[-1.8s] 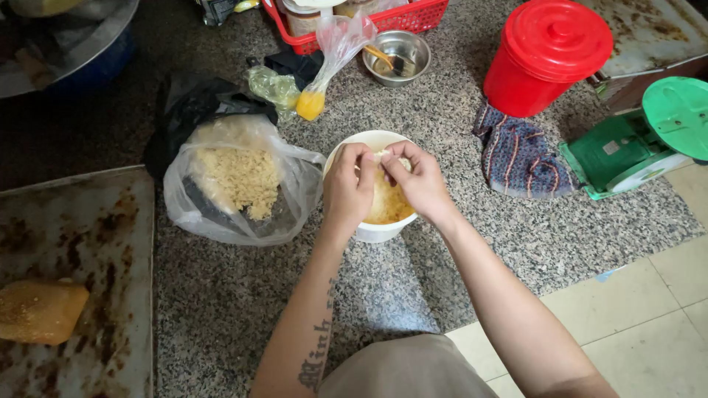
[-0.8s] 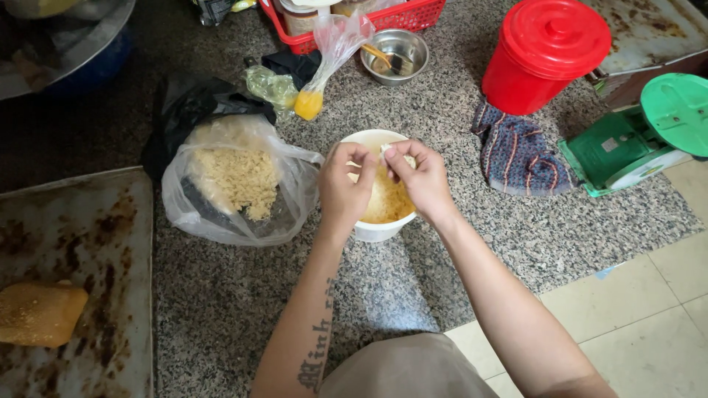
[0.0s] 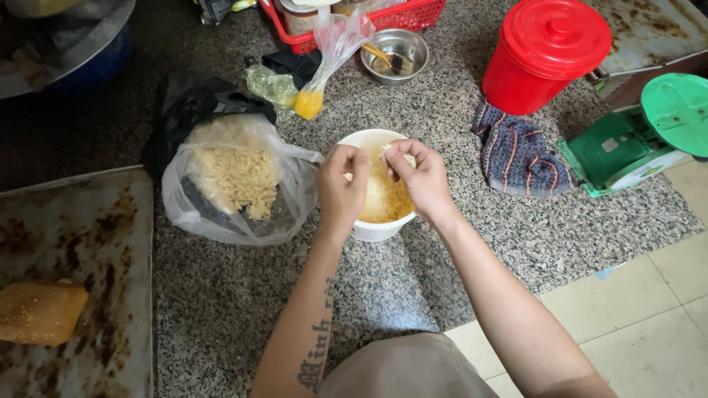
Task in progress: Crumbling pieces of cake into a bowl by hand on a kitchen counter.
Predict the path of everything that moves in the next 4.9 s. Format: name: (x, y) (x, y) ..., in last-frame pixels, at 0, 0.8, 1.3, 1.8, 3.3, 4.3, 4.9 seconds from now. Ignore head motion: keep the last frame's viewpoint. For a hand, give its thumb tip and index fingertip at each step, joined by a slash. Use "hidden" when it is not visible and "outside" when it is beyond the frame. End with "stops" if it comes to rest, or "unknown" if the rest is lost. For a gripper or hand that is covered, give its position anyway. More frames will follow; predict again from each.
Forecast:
left hand: (361, 154)/(362, 159) (374, 159)/(373, 158) (377, 156)/(371, 153) (373, 156)/(370, 158) (355, 152)/(357, 152) (374, 158)/(372, 156) (371, 156)/(372, 158)

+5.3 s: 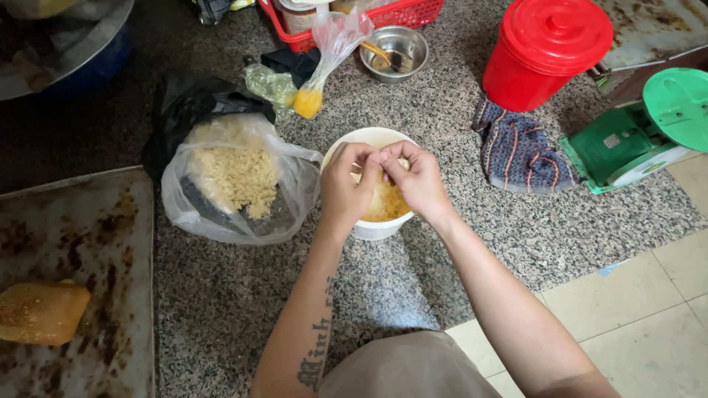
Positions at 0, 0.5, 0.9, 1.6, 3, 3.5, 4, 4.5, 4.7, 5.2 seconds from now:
left hand: (377, 156)/(374, 155) (374, 157)/(372, 160) (370, 157)/(367, 150) (368, 151)/(369, 152) (372, 155)/(371, 155) (380, 158)/(379, 157) (366, 152)/(369, 153) (375, 159)/(374, 156) (363, 153)/(365, 150) (362, 151)/(365, 152)
right hand: (382, 154)/(379, 161) (382, 153)/(379, 162) (399, 140)/(395, 128) (394, 151)/(382, 140) (384, 153)/(379, 153) (387, 152)/(384, 140) (391, 152)/(380, 147) (384, 164)/(379, 140) (391, 154)/(380, 146) (385, 151)/(380, 156)

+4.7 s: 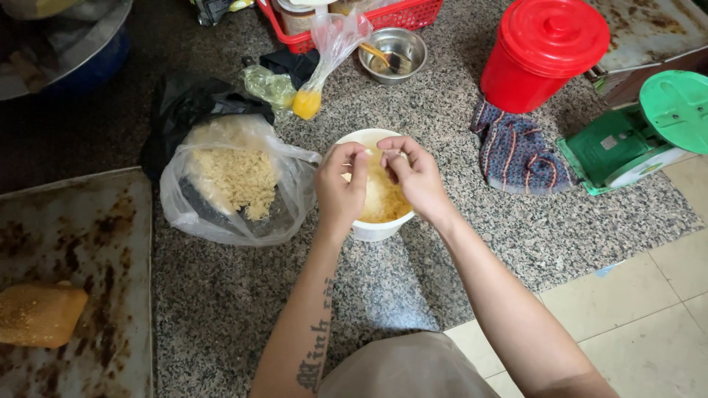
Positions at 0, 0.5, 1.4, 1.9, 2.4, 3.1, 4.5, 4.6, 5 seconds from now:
left hand: (362, 154)/(364, 151) (361, 152)/(364, 153) (362, 153)/(365, 157) (360, 152)/(364, 158) (357, 150)/(362, 154) (376, 165)/(373, 159) (363, 154)/(365, 155) (362, 152)/(364, 153) (371, 159)/(371, 158)
right hand: (390, 155)/(379, 146) (384, 151)/(379, 157) (385, 154)/(380, 157) (385, 153)/(379, 160) (385, 153)/(380, 160) (399, 155)/(400, 127) (381, 153)/(378, 156) (386, 151)/(381, 155) (377, 161)/(376, 160)

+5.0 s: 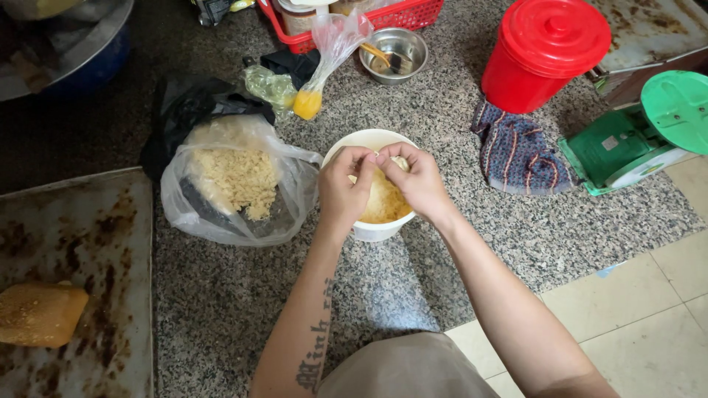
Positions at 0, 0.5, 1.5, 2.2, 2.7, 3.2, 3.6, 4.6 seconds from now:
pale yellow clump of shredded cake: (379, 155) (377, 155) (384, 156) (382, 159) (397, 162) (387, 169) (382, 160) (383, 154)
left hand: (372, 158)/(371, 158) (372, 161)/(372, 162) (356, 154)/(356, 156) (366, 159)/(364, 159) (363, 154)/(363, 162) (390, 171)/(389, 164) (373, 157)/(373, 154) (357, 152)/(360, 153)
right hand: (377, 161)/(376, 160) (380, 162)/(377, 165) (386, 159)/(381, 162) (385, 162)/(381, 162) (376, 163)/(387, 151) (402, 138)/(380, 129) (388, 153)/(375, 141) (387, 150)/(381, 156)

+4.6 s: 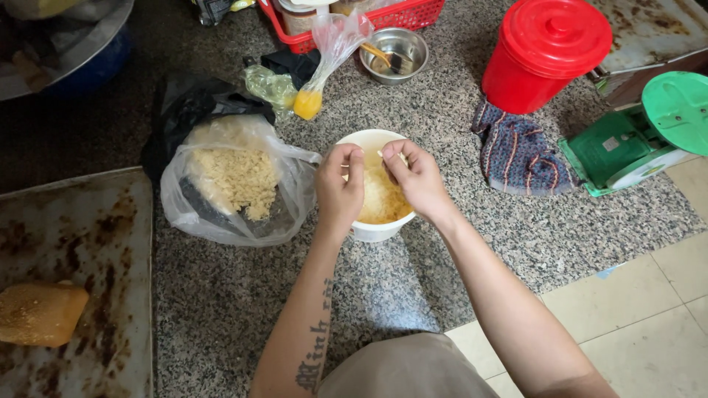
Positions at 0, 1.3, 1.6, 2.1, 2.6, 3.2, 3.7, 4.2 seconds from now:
pale yellow clump of shredded cake: (383, 155) (394, 161) (392, 158) (392, 162) (398, 161) (382, 160) stops
left hand: (357, 153)/(360, 154) (372, 161)/(373, 160) (366, 156)/(365, 156) (372, 160)/(371, 161) (362, 155)/(357, 154) (372, 159)/(374, 155) (363, 154)/(366, 152) (367, 157)/(371, 155)
right hand: (386, 151)/(381, 157) (378, 161)/(378, 160) (386, 159)/(384, 159) (375, 163)/(376, 161) (378, 158)/(383, 153) (391, 155)/(381, 144) (389, 152)/(383, 157) (377, 165)/(373, 162)

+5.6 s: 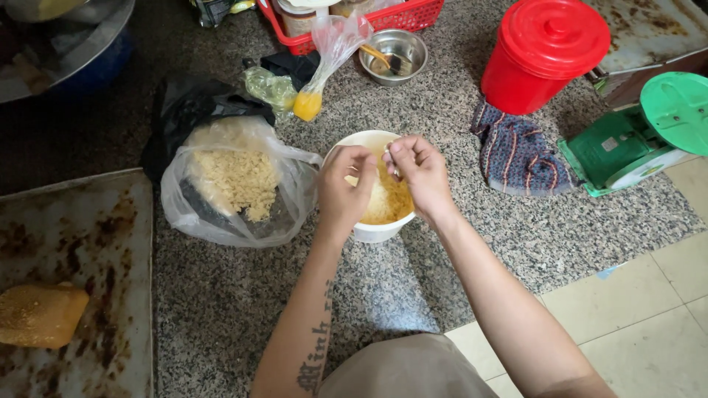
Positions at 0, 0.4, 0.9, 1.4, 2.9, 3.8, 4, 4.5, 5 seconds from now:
pale yellow clump of shredded cake: (388, 155) (384, 156) (383, 157) (380, 157) (379, 157) (389, 150) (393, 147) (407, 142) (374, 157)
left hand: (372, 156)/(369, 153) (376, 160)/(373, 160) (372, 157)/(371, 156) (376, 160)/(374, 161) (373, 160)/(373, 159) (345, 154)/(352, 157) (338, 159)/(344, 161) (334, 156)/(341, 156) (373, 161)/(371, 162)
right hand: (395, 142)/(393, 147) (387, 145)/(384, 151) (389, 144)/(384, 153) (385, 150)/(382, 158) (386, 153)/(380, 160) (398, 144)/(391, 148) (402, 141)/(394, 146) (419, 134)/(413, 138) (378, 158)/(377, 164)

